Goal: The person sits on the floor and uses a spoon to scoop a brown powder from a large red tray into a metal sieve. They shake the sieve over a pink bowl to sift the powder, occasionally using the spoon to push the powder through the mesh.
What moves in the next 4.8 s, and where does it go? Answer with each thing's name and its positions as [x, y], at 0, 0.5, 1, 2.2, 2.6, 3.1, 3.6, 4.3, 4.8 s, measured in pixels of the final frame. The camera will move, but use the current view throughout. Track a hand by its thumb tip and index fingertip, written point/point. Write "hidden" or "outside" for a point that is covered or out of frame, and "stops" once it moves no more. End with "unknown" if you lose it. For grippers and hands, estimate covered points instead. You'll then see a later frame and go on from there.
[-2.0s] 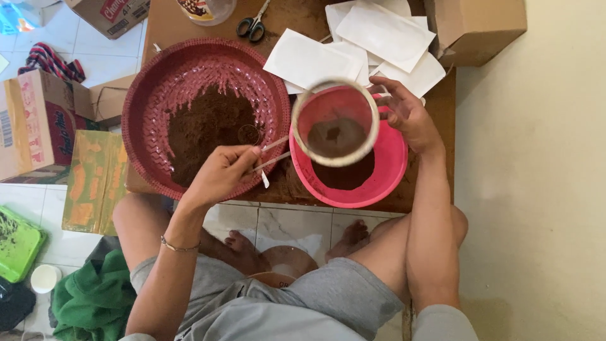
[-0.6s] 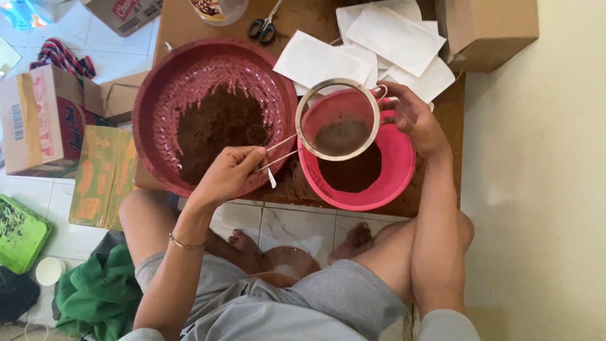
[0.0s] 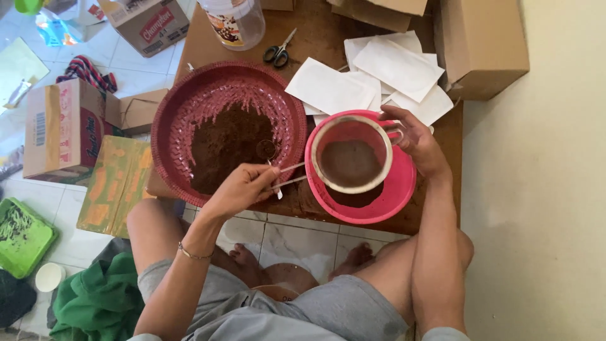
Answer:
metal mesh sieve: [351, 154] [348, 149] [317, 133] [210, 52] [220, 69] [219, 76] [224, 80] stops
metal spoon: [275, 178] [275, 178] [275, 178] [275, 178] [246, 130] [242, 131] [228, 127] [202, 112] [201, 110]
left hand: [276, 169]/[270, 190] [272, 169]/[270, 190] [243, 158]/[248, 184] [168, 89]/[178, 106] [174, 98]/[179, 116] [174, 97]/[173, 116] [176, 100]/[175, 119] [179, 95]/[184, 113] [182, 97]/[185, 117]
right hand: [401, 144]/[384, 106] [402, 143]/[384, 104] [386, 135]/[378, 106] [308, 179]/[304, 184] [309, 169]/[301, 177] [305, 167]/[301, 183] [298, 163]/[294, 183] [279, 162]/[282, 172] [280, 160]/[282, 170]

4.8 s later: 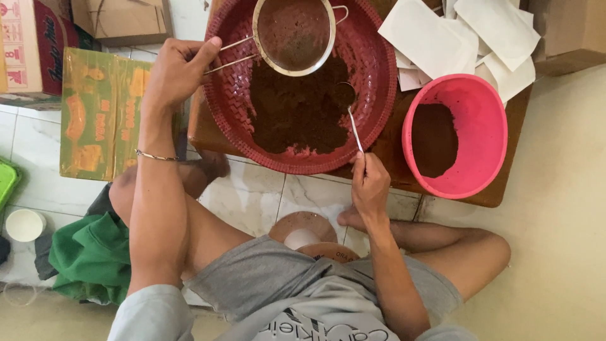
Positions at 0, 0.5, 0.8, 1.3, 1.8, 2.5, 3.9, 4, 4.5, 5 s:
metal mesh sieve: [294, 32] [301, 46] [299, 46] [269, 6] outside [274, 5] outside outside stops
metal spoon: [352, 119] [343, 76] [351, 63] [346, 67] [316, 52] [326, 44] [261, 103] [261, 80] [257, 118] [319, 49]
left hand: [218, 41]/[217, 73] [224, 51]/[224, 75] [226, 52]/[223, 77] [179, 19]/[191, 51] [189, 29]/[192, 59] [193, 33]/[201, 63] [187, 19]/[195, 54] stops
right hand: [357, 156]/[352, 165] [350, 109]/[350, 101] [360, 113]/[355, 104] [362, 95]/[359, 79] [334, 73]/[329, 61] [335, 54]/[331, 45] [303, 116]/[287, 107] [301, 100]/[287, 86] [296, 134]/[280, 121] [345, 72]/[337, 57]

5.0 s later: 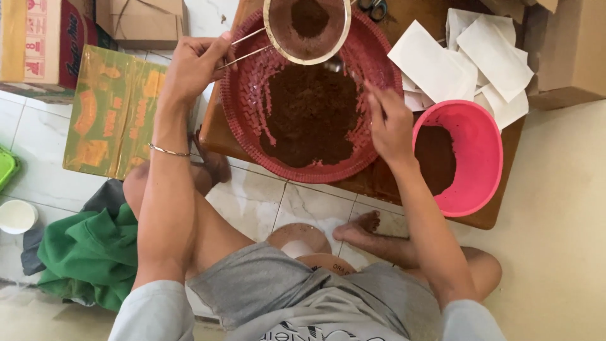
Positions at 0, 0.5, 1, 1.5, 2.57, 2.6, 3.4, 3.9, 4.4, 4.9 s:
metal mesh sieve: [307, 21] [305, 21] [309, 25] [312, 32] [316, 48] [316, 48] [319, 46] [318, 33] stops
metal spoon: [352, 76] [309, 94] [351, 68] [369, 94] [374, 120] [371, 124] [368, 146] [378, 144] [363, 157] [343, 165]
left hand: [230, 35]/[234, 65] [229, 36]/[236, 67] [234, 37]/[239, 68] [238, 39]/[243, 66] [243, 45]/[245, 70] [243, 45]/[245, 70] [246, 45]/[246, 71] [245, 47]/[244, 77] [246, 53]/[249, 78] [250, 52]/[249, 78]
right hand: [370, 97]/[365, 83] [330, 113]/[321, 102] [364, 94]/[358, 75] [385, 116]/[380, 100] [371, 153]/[374, 135] [370, 157]/[372, 138] [373, 181]/[375, 162] [381, 178]/[383, 159] [372, 188]/[372, 169] [355, 189]/[350, 173]

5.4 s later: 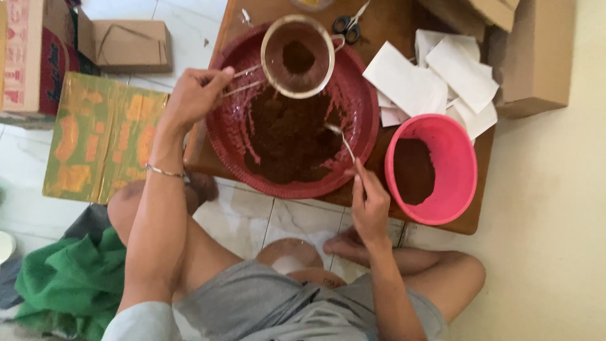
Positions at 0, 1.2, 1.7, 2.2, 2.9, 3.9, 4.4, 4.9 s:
metal mesh sieve: [297, 57] [285, 45] [286, 45] [287, 44] [289, 48] [300, 91] hidden hidden
metal spoon: [346, 144] [313, 115] [286, 95] [289, 119] [289, 143] [293, 178] [284, 186] [279, 161]
left hand: [231, 73]/[226, 99] [221, 59]/[228, 88] [223, 61]/[228, 92] [224, 60]/[230, 89] [220, 59]/[224, 87] [210, 105]/[212, 119] unknown
right hand: [360, 174]/[355, 155] [333, 139]/[326, 121] [306, 117]/[295, 101] [316, 140]/[304, 123] [319, 160]/[304, 146] [324, 190]/[308, 182] [311, 208]/[297, 197] [307, 190]/[294, 176]

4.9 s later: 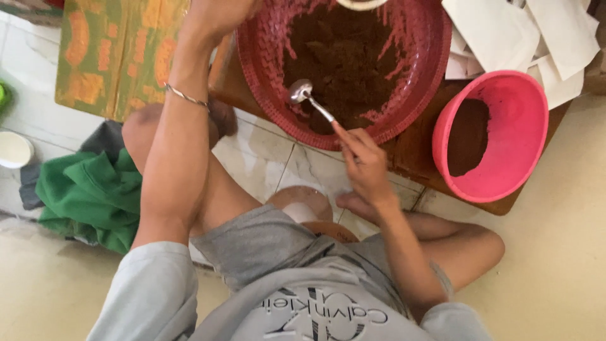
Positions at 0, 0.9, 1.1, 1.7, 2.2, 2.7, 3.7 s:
metal mesh sieve: hidden outside outside outside outside [365, 12] [368, 14]
metal spoon: [317, 106] [336, 129] [380, 105] [403, 116] [414, 111] [400, 112] [401, 117]
right hand: [342, 144]/[331, 126] [369, 159]/[361, 142] [399, 153]/[397, 132] [405, 155]/[404, 137] [416, 148]/[421, 131] [413, 139]/[409, 127] [419, 148]/[415, 132]

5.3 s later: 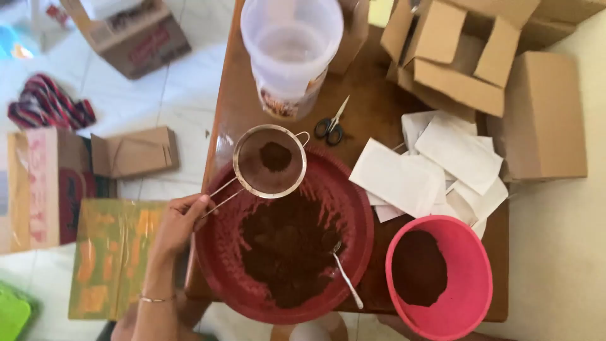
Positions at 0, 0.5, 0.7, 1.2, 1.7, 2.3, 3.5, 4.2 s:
metal mesh sieve: [270, 161] [260, 156] [277, 163] [288, 203] [362, 224] [456, 266] [488, 288] [493, 283]
left hand: [204, 196]/[212, 209] [204, 196]/[214, 208] [222, 208]/[231, 219] [244, 273]/[259, 279] [304, 280]/[314, 294] [389, 282]/[388, 306] [423, 276]/[415, 303] [428, 272]/[422, 298]

